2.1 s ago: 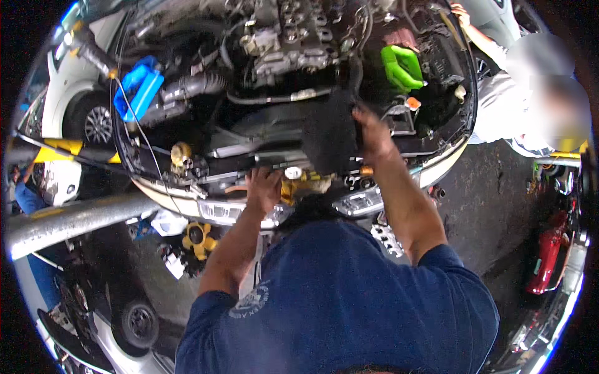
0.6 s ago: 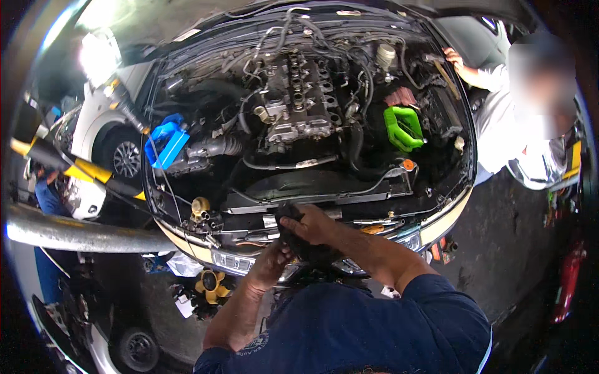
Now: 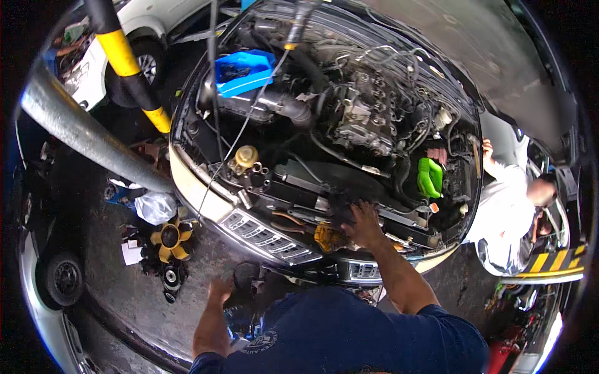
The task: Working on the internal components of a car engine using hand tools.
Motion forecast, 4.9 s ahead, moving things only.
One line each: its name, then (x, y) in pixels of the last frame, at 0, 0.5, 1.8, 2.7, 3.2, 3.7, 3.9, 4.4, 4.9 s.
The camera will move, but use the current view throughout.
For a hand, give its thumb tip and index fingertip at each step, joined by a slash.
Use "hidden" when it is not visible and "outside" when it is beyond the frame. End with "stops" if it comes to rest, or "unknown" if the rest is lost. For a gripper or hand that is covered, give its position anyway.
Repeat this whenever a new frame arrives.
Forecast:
left hand: (232, 280)/(227, 277) (228, 298)/(226, 296) (238, 362)/(237, 365) unknown
right hand: (343, 226)/(354, 203) (344, 222)/(356, 202) (262, 227)/(265, 219) unknown

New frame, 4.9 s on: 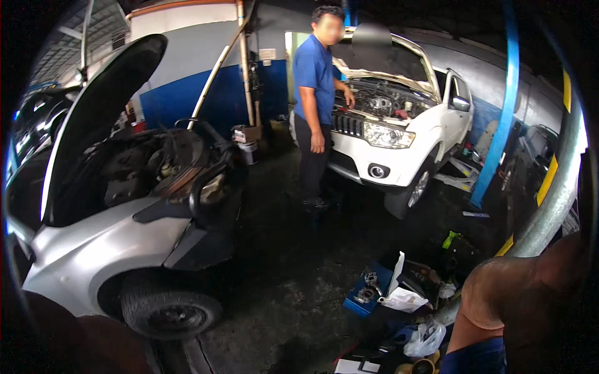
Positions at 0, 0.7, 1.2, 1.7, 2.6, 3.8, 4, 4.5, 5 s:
left hand: (214, 286)/(191, 262) (272, 132)/(266, 118) (291, 218)/(287, 217) (341, 174)/(340, 173) (376, 136)/(370, 128) (382, 116)/(384, 113) (391, 121)/(394, 121) (389, 133)/(393, 134) (389, 138)/(392, 138)
right hand: (459, 296)/(478, 264) (402, 149)/(409, 134) (377, 200)/(379, 199) (386, 172)/(389, 173) (412, 128)/(413, 124) stops

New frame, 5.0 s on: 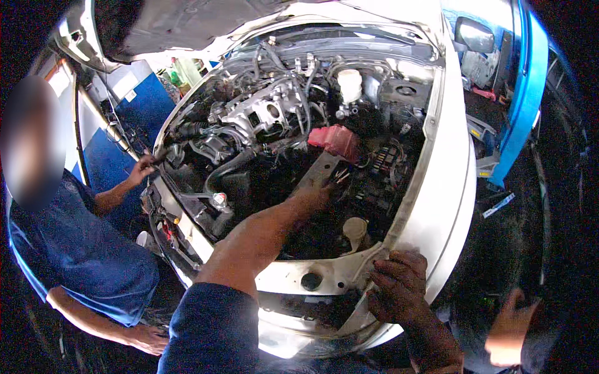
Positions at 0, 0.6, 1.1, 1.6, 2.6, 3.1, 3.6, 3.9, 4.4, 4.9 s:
long screwdriver with amber handle: hidden (304, 224) (298, 225) (293, 214) (279, 183) (280, 185) (265, 168) (226, 188) (238, 239) (245, 263)
ratchet wrench: hidden hidden hidden (329, 179) (288, 185) (290, 177) (274, 126) (219, 119) (280, 236) (356, 350)
left hand: (325, 196)/(332, 189) (328, 202)/(331, 190) (324, 208)/(328, 200) (321, 206)/(326, 200) (291, 193)/(284, 186) (295, 181)/(289, 175) (270, 126)/(265, 124) (200, 128)/(187, 122) (212, 281)/(199, 270) (234, 285)/(229, 273)
right hand: (372, 293)/(372, 276) (373, 290)/(375, 273) (374, 291)/(377, 277) (373, 291)/(376, 278) (376, 282)/(376, 265) (382, 277)/(379, 261) (375, 276)/(376, 260) (279, 231)/(316, 137) (267, 254)/(275, 232) (353, 347)/(351, 340)

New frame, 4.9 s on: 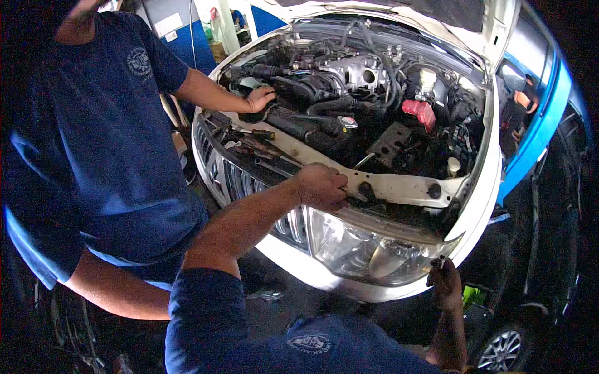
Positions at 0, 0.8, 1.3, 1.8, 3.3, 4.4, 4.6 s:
ratchet wrench: (440, 268) (408, 315) (407, 339) outside hidden hidden hidden
chrome socket: (436, 262) (411, 304) (412, 327) outside hidden hidden hidden
left hand: (338, 206)/(334, 194) (323, 194)/(336, 181) (359, 227)/(361, 214) outside unknown
right hand: (439, 265)/(434, 261) (401, 315)/(406, 305) (405, 337)/(404, 329) outside unknown

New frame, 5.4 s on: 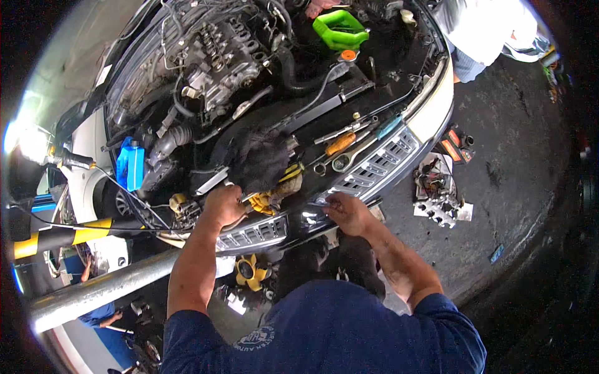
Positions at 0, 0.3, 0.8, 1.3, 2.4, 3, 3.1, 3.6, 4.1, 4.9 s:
ratchet wrench: (328, 204) (305, 210) (288, 195) (269, 161) (219, 118) (202, 59) (200, 45) (210, 23) (212, 23) hidden
chrome socket: (245, 198) (240, 208) (260, 203) (238, 167) (195, 167) (221, 162) (223, 164) (225, 169) (246, 185) (232, 175)
left hand: (243, 207)/(236, 201) (242, 216)/(237, 210) (268, 207)/(267, 196) (240, 168)/(246, 164) (198, 163)/(209, 159) (224, 165)/(215, 158) (227, 168)/(217, 159) (230, 171)/(218, 163) (245, 189)/(237, 183) (233, 177)/(228, 173)
right hand: (325, 212)/(330, 206) (304, 215)/(308, 206) (290, 168)/(279, 174) (265, 170)/(265, 155) (214, 129)/(213, 135) (195, 57)/(199, 61) (194, 45)/(197, 47) (207, 26)/(208, 22) stops

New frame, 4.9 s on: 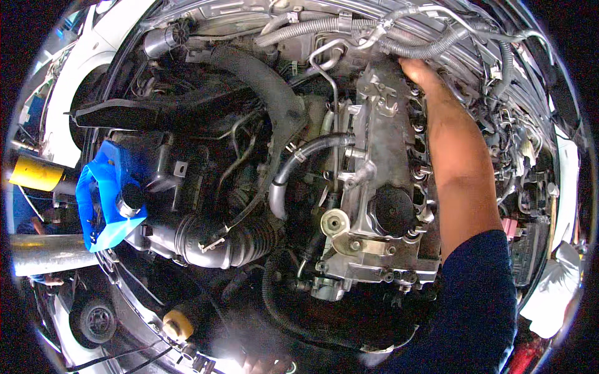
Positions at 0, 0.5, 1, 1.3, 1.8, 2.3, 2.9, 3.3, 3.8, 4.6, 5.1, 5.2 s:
ratchet wrench: hidden hidden hidden (426, 84) (390, 364) (476, 176) (426, 86) (420, 80) (416, 79) (431, 71) (417, 72) (414, 72)
chrome socket: (291, 367) (290, 367) (289, 365) (283, 355) hidden hidden hidden hidden hidden hidden hidden hidden
left hand: (289, 367)/(285, 357) (292, 369)/(283, 356) (289, 366)/(282, 353) (285, 359)/(279, 345) outside/(298, 364) (455, 111)/(440, 109) (380, 92)/(379, 62) (391, 92)/(391, 44) (390, 87)/(393, 46) (376, 80)/(382, 59) (384, 81)/(377, 73) (385, 81)/(378, 73)
right hand: (393, 55)/(400, 49) (396, 51)/(400, 43) (400, 56)/(405, 50) (422, 88)/(424, 76) (390, 369)/(384, 336) (467, 219)/(479, 188) (425, 103)/(425, 88) (421, 91)/(419, 81) (415, 95)/(412, 89) (440, 88)/(428, 66) (421, 92)/(419, 82) (421, 93)/(417, 79)

